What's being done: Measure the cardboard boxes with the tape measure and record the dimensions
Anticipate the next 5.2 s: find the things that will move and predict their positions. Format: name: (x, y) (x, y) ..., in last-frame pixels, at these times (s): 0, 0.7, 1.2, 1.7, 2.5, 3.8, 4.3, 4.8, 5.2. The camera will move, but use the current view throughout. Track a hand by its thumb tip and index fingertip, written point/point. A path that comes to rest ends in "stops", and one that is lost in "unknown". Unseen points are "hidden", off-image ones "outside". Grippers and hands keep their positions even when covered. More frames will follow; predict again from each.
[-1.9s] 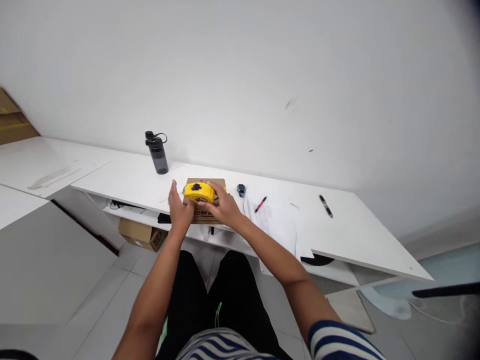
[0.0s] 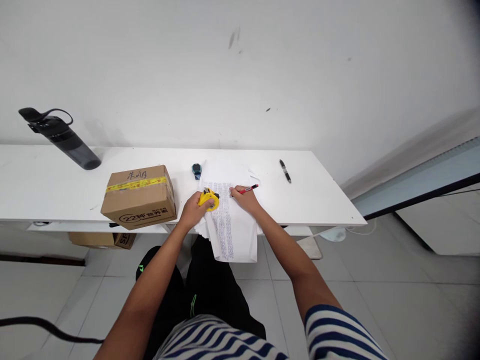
yellow tape measure: (209, 200) (209, 200) (209, 200) (209, 200) (169, 210) (172, 190) (149, 190) (122, 183) (121, 187)
small cardboard box with yellow tape: (139, 197) (139, 197) (139, 197) (139, 197) (139, 197) (145, 209) (144, 209) (151, 208) (151, 209)
red pen: (246, 189) (247, 189) (248, 190) (249, 189) (206, 197) stops
left hand: (212, 199)/(206, 201) (211, 199)/(205, 202) (211, 199)/(205, 202) (211, 199)/(205, 203) (162, 224)/(173, 205) (110, 208)/(103, 195) (112, 205)/(103, 193) (116, 199)/(89, 189) (127, 205)/(110, 191)
right hand: (231, 189)/(235, 198) (232, 189)/(236, 198) (233, 189)/(236, 198) (234, 189)/(238, 198) (184, 234)/(170, 204) (171, 199)/(161, 181) (144, 202)/(139, 179) (112, 188)/(122, 170) (117, 194)/(116, 172)

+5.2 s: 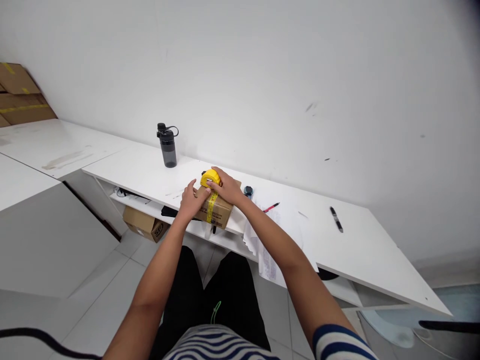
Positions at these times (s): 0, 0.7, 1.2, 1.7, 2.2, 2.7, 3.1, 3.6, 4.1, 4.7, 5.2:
yellow tape measure: (211, 178) (252, 198) (215, 183) (235, 177) (231, 162) (224, 157) (222, 180) (234, 189) (257, 197) (215, 179) (256, 201)
small cardboard box with yellow tape: (216, 203) (220, 201) (215, 207) (208, 215) (228, 215) (225, 210) (226, 210) (226, 208) (228, 205) (226, 208) (205, 192)
left hand: (208, 192)/(196, 180) (208, 191)/(206, 182) (207, 192)/(203, 183) (184, 204)/(181, 197) (202, 189)/(205, 186) (212, 193)/(211, 186) (218, 199)/(209, 181) (214, 195)/(211, 185) (214, 193)/(212, 184) (209, 195)/(205, 187) (179, 192)/(172, 191)
right hand: (209, 182)/(210, 168) (252, 204)/(252, 187) (215, 187)/(216, 170) (235, 179)/(240, 165) (229, 169)/(237, 149) (222, 160)/(230, 145) (222, 183)/(222, 164) (237, 196)/(235, 178) (258, 206)/(259, 186) (218, 184)/(216, 166) (256, 199)/(263, 190)

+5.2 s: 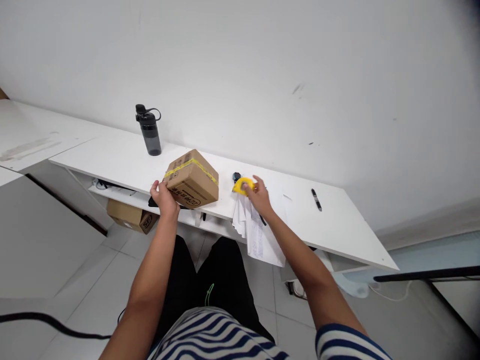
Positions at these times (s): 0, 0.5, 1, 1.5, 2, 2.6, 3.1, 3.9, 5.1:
yellow tape measure: (243, 186) (210, 188) stops
small cardboard box with yellow tape: (192, 180) (178, 171) (173, 170) stops
red pen: (260, 191) (260, 191) (259, 189) (260, 185) (289, 200) (285, 198) (284, 198) (283, 200) (267, 195)
left hand: (164, 181)/(156, 180) (165, 165)/(152, 157) (257, 216)/(256, 208) (250, 211)/(251, 204) (250, 210)/(251, 203) (250, 211)/(252, 204) (249, 210)/(251, 204) (250, 211)/(250, 204) (228, 200)/(227, 193)
right hand: (243, 184)/(250, 175) (214, 181)/(215, 185) (269, 191)/(265, 186) (271, 189)/(265, 188) (276, 190)/(269, 197) (271, 195)/(271, 203) (272, 195)/(272, 203) (272, 195)/(275, 204) (276, 198)/(278, 190)

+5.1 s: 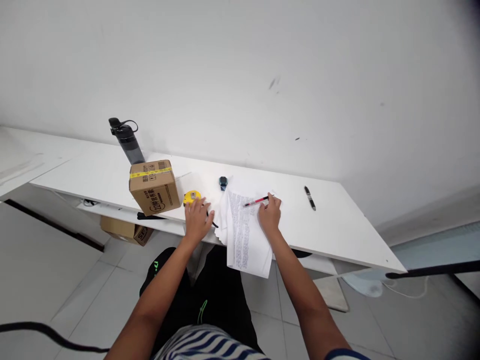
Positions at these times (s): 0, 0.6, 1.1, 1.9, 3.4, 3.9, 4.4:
yellow tape measure: (192, 198) (194, 201) (181, 209) (165, 207) (169, 180) (213, 193) (214, 190)
small cardboard box with yellow tape: (155, 187) (155, 187) (155, 187) (155, 187) (193, 209) (197, 203) (195, 202)
left hand: (212, 212)/(210, 204) (196, 207)/(193, 204) (185, 215)/(169, 204) (169, 221)/(141, 213) (168, 196)/(159, 181) (167, 196)/(168, 186) (168, 193)/(170, 183)
right hand: (264, 204)/(266, 195) (229, 200)/(227, 196) (191, 207)/(195, 208) (168, 221)/(171, 201) (158, 190)/(163, 173) (199, 205)/(205, 188) (202, 200)/(210, 183)

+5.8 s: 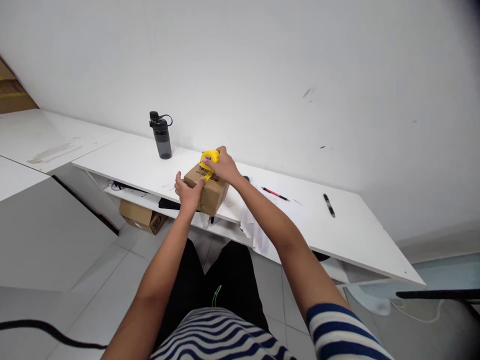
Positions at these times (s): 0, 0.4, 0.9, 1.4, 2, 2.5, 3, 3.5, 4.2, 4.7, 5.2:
yellow tape measure: (210, 159) (200, 162) (197, 164) (239, 175) (208, 167) (228, 155) (214, 176) (193, 169) (235, 172) (191, 168) (251, 203)
small cardboard box with yellow tape: (207, 188) (207, 195) (208, 196) (210, 188) (207, 194) (202, 187) (201, 188) (208, 193) (207, 188) (206, 193) (208, 175)
right hand: (204, 160)/(213, 154) (196, 165)/(198, 152) (193, 169)/(195, 156) (237, 179)/(238, 167) (208, 173)/(211, 160) (222, 159)/(232, 150) (213, 174)/(219, 171) (195, 175)/(192, 160) (236, 177)/(234, 164) (193, 174)/(191, 161) (250, 208)/(257, 197)

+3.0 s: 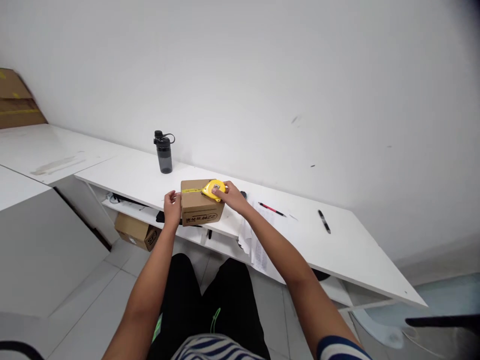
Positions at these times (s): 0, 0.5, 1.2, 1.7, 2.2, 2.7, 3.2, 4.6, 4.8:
yellow tape measure: (215, 190) (194, 183) (234, 187) (193, 182) (250, 217) (260, 220) stops
small cardboard box with yellow tape: (201, 202) (208, 207) (207, 202) (206, 206) (208, 189) stops
red pen: (272, 209) (272, 209) (272, 209) (272, 209) (272, 209) (272, 203) (294, 219) (291, 219) (290, 219)
left hand: (180, 192)/(176, 192) (194, 194)/(187, 185) (192, 193)/(187, 183) (193, 193)/(182, 183) (224, 201)/(216, 190) (266, 221)/(261, 214) (263, 222)/(257, 219) stops
right hand: (213, 189)/(218, 186) (196, 189)/(193, 175) (235, 192)/(233, 179) (194, 188)/(193, 176) (248, 222)/(255, 211) (281, 205)/(283, 204) (289, 205)/(280, 214) (280, 213)/(280, 223) (279, 214)/(280, 224)

